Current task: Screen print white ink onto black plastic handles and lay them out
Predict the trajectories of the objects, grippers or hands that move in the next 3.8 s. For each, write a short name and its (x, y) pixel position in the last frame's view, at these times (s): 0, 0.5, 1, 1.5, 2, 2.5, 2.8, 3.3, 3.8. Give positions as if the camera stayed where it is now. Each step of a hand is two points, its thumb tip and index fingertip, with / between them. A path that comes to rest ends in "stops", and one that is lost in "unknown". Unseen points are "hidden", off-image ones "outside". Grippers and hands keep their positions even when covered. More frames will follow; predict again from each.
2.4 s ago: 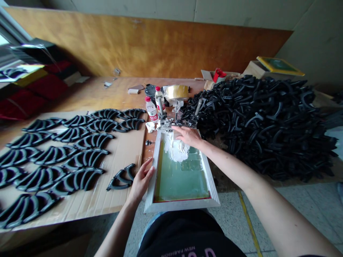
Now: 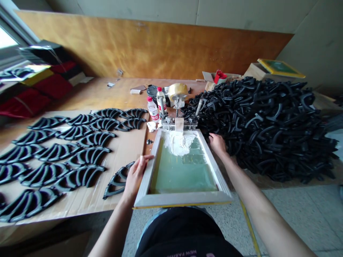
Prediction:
screen printing frame with yellow edge: (181, 164) (180, 165) (180, 165) (187, 139) (195, 126) stops
small wooden squeegee: (179, 125) (179, 146) (180, 149) (180, 117) stops
curved black plastic handle: hidden hidden hidden (180, 152) (155, 163) (95, 211) (94, 207) (90, 205) hidden
nested bunch of black plastic handles: (118, 181) (118, 181) (118, 181) (118, 181) (118, 181) (117, 180) (113, 183) (112, 182) (123, 142)
left hand: (145, 157)/(152, 156) (157, 167)/(155, 162) (157, 167)/(154, 162) (141, 133)/(148, 130) (158, 167)/(168, 169) (108, 203)/(118, 207) (112, 199)/(121, 202) (113, 196)/(122, 200) (121, 166)/(125, 167)
right hand: (206, 136)/(204, 133) (181, 148)/(179, 148) (180, 151)/(178, 149) (204, 131)/(203, 130) (169, 164)/(169, 163) (128, 180)/(130, 176) (126, 181)/(126, 175) (120, 197)/(116, 190) (123, 154)/(126, 148)

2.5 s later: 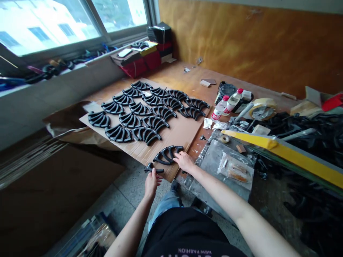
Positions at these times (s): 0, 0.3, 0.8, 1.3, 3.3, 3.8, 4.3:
curved black plastic handle: (153, 170) (152, 166) (151, 162) hidden hidden hidden hidden
nested bunch of black plastic handles: (168, 154) (165, 154) (164, 153) (183, 125) hidden hidden hidden
curved black plastic handle: hidden hidden hidden hidden hidden (283, 197) (230, 166)
left hand: (156, 167)/(159, 174) (158, 165)/(161, 172) (159, 164)/(163, 171) (174, 144)/(175, 147) unknown
right hand: (174, 159)/(175, 157) (172, 159)/(173, 154) (163, 168)/(163, 160) (178, 135)/(181, 131) outside (293, 207)/(289, 197) (231, 171)/(229, 171)

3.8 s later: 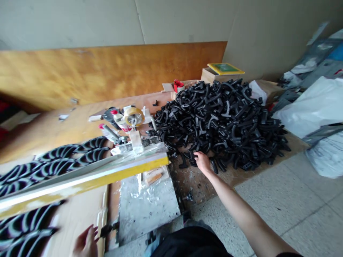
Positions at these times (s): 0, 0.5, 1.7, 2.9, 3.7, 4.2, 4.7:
screen printing frame with yellow edge: (102, 175) (102, 175) (151, 192) (143, 153) (138, 157) (140, 153) (146, 192)
small wooden squeegee: (136, 140) (136, 140) (134, 160) (118, 148) stops
curved black plastic handle: (193, 156) (144, 176) hidden (149, 174) (102, 205) outside outside
curved black plastic handle: hidden hidden hidden hidden (187, 159) (141, 177) hidden
left hand: (97, 227)/(95, 228) (93, 220)/(96, 216) (114, 203)/(117, 193) (55, 180)/(78, 168) unknown
right hand: (197, 158)/(193, 153) (144, 180)/(145, 181) (139, 162)/(138, 159) (162, 154)/(163, 151) (192, 161)/(189, 158) (149, 180)/(144, 174) (166, 156)/(168, 150)

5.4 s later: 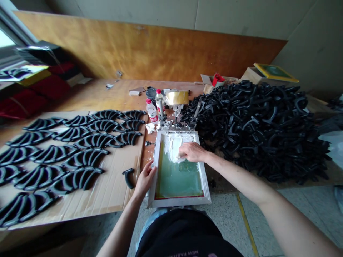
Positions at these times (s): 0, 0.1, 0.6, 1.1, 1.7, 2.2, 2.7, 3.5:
screen printing frame with yellow edge: (179, 168) (179, 168) (180, 164) (177, 136) (177, 136) (179, 132) (179, 167) (179, 169)
small wooden squeegee: (181, 152) (178, 150) (185, 122) (185, 122) (185, 122) (185, 122) (185, 122) (178, 148)
curved black plastic handle: hidden hidden hidden (174, 152) (119, 179) stops
curved black plastic handle: hidden hidden hidden hidden (219, 155) (177, 153) hidden hidden
left hand: (156, 168)/(154, 161) (157, 168)/(154, 161) (146, 153)/(151, 152) (168, 156)/(172, 160) (124, 183)/(122, 196) (136, 128)/(148, 134) (146, 153)/(154, 154) (157, 164)/(154, 159)
right hand: (182, 156)/(181, 157) (181, 154)/(179, 155) (194, 124)/(194, 117) (177, 162)/(177, 159) (222, 158)/(219, 156) (180, 157)/(179, 156) (204, 141)/(202, 138) (182, 153)/(180, 155)

